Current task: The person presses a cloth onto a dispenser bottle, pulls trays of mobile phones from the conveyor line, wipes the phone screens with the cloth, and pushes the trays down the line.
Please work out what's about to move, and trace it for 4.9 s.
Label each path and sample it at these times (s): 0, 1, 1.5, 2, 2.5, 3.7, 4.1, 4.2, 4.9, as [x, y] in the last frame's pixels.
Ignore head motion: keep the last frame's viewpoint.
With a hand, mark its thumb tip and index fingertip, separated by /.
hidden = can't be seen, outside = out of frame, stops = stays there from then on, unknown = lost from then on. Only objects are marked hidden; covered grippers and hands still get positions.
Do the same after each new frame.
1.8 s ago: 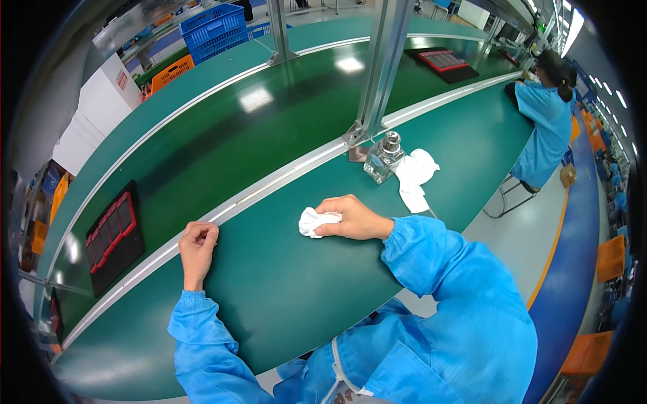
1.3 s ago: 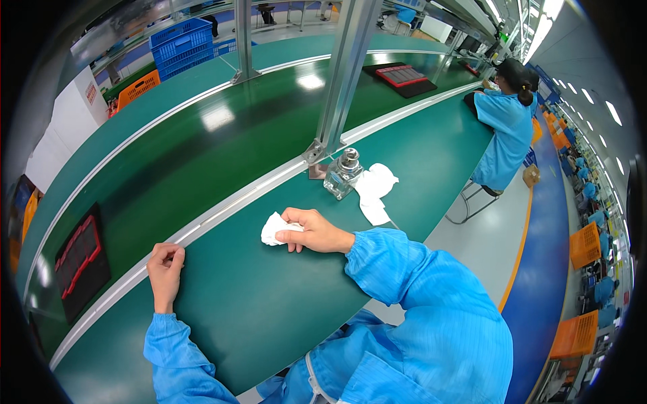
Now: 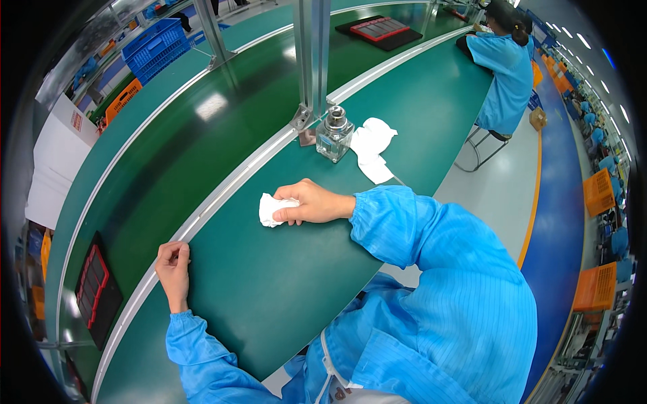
crumpled white cloth: [275, 209] [277, 205] [256, 228] [267, 221] [268, 220] [262, 227] [259, 228] stops
left hand: [184, 246]/[185, 247] [184, 241]/[185, 241] [186, 241]/[186, 240] [200, 240]/[197, 255] [198, 238]/[197, 253] [193, 273]/[187, 273] unknown
right hand: [275, 218]/[274, 212] [276, 213]/[275, 207] [260, 239]/[256, 222] [269, 232]/[266, 215] [270, 230]/[268, 216] [264, 239]/[261, 223] stops

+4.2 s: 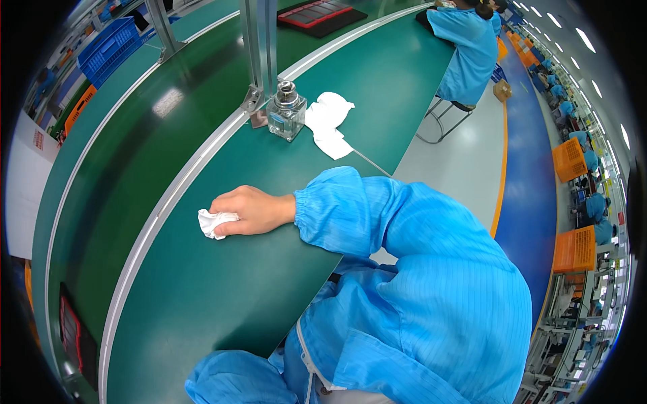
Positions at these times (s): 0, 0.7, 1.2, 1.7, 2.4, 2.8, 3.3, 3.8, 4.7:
crumpled white cloth: [215, 223] [215, 221] [215, 220] [217, 222] [275, 103] [281, 87] [280, 102] [275, 115] [292, 103]
black tray with five red phones: [319, 16] [319, 16] [319, 16] [319, 16] [319, 16] [319, 16] [319, 16] [308, 5] [193, 70]
right hand: [219, 235]/[214, 217] [221, 233]/[215, 215] [219, 233]/[214, 215] [220, 235]/[216, 215] [265, 118]/[276, 99] [277, 96]/[286, 84] [280, 113]/[287, 102] [279, 129]/[281, 105] [289, 114]/[296, 99]

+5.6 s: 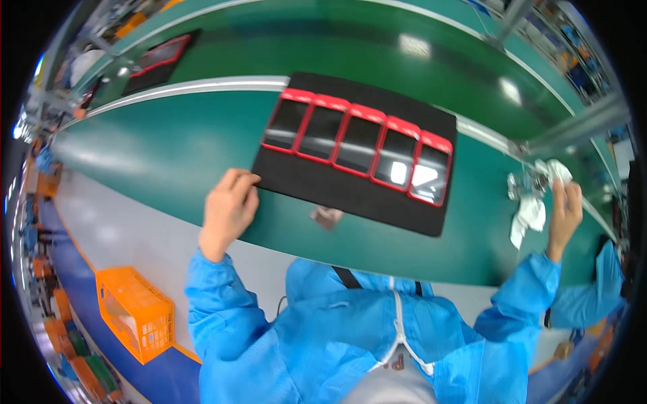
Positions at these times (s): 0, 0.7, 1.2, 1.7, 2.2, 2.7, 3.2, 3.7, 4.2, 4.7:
crumpled white cloth: [555, 173] [434, 148] [409, 183] [433, 145] [423, 129] [374, 170] [380, 129] [344, 127] [332, 149] [318, 101]
black tray with five red phones: [357, 149] [382, 146] [381, 144] [385, 147] [377, 147] [362, 146] [358, 146] [347, 147] [348, 144] [343, 146]
left hand: [253, 189]/[258, 180] [390, 222]/[408, 212] [390, 222]/[406, 210] [389, 220]/[403, 211] [383, 217]/[395, 206] [376, 220]/[386, 212] [374, 225]/[382, 213] [374, 227]/[378, 211] [377, 230]/[378, 218] [377, 244]/[375, 237]
right hand: [552, 180]/[554, 184] [434, 168]/[448, 169] [419, 188]/[427, 183] [432, 161]/[442, 164] [420, 148]/[430, 150] [383, 172]/[393, 171] [381, 147]/[389, 143] [353, 141]/[366, 138] [342, 155]/[349, 147] [322, 123]/[332, 118]

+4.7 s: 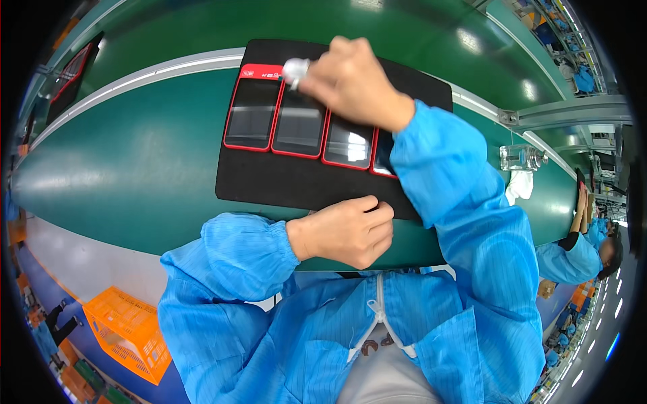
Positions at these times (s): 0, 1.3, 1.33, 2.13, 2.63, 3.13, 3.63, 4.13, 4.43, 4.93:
crumpled white cloth: [296, 72] [255, 59] [256, 53] [243, 81] [261, 156] [468, 122] stops
black tray with five red phones: [339, 131] [337, 131] [335, 130] [328, 131] [344, 128] [351, 135] [362, 123] [351, 99] [339, 95] [306, 42]
left hand: [379, 235]/[378, 227] [377, 235]/[376, 227] [377, 235]/[376, 227] [377, 230]/[380, 219] [367, 227]/[380, 214] [359, 216]/[371, 191] [349, 187]/[369, 177] [339, 145]/[362, 136] [336, 142]/[356, 131] [297, 85]/[295, 82]
right hand: [304, 99]/[315, 92] [257, 104]/[266, 95] [257, 88]/[265, 80] [251, 99]/[263, 91] [281, 153]/[286, 142] [468, 129]/[473, 124] [474, 130]/[477, 124] [472, 131]/[473, 124] stops

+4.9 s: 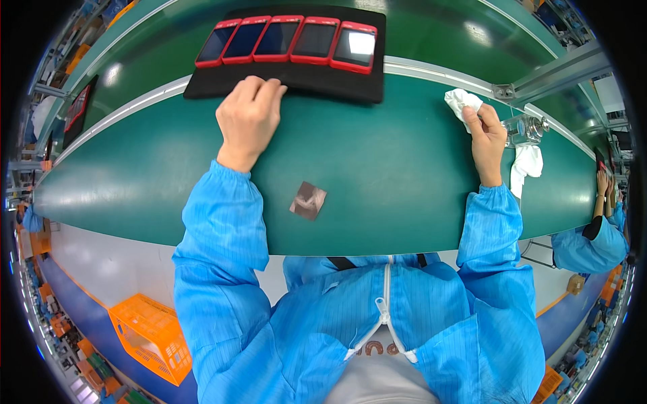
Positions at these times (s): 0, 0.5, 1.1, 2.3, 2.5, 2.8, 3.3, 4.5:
crumpled white cloth: [463, 104] [455, 107] [454, 103] [416, 142] [402, 155] [405, 151] [417, 143] [423, 144]
black tray with five red phones: [283, 48] [280, 14] [246, 20] stops
small brown square film: [308, 201] [308, 201] [308, 201] [451, 94] [472, 111] [490, 129] stops
left hand: [281, 88]/[277, 85] [285, 44]/[271, 41] [297, 160]/[301, 137] [442, 106]/[441, 80] [462, 124]/[470, 99] [503, 119]/[509, 88] outside/[508, 318] [572, 382]/[578, 271]
right hand: [466, 110]/[465, 105] [457, 112]/[457, 106] [458, 107]/[458, 106] [413, 151]/[422, 143] [405, 170]/[414, 164] [407, 166]/[418, 162] [417, 150]/[425, 144] [424, 149]/[432, 144]

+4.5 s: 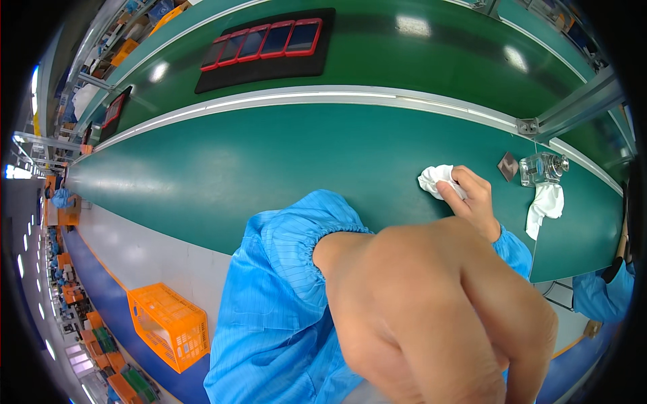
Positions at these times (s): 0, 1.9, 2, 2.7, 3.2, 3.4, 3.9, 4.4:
crumpled white cloth: [438, 181] [438, 180] [438, 180] [433, 166] [429, 170] stops
left hand: outside/[486, 342] outside outside outside outside outside outside [363, 382]/[334, 377]
right hand: [438, 185]/[446, 181] [440, 185]/[448, 181] [440, 186]/[448, 181] [434, 175]/[440, 173] [428, 177]/[431, 171] stops

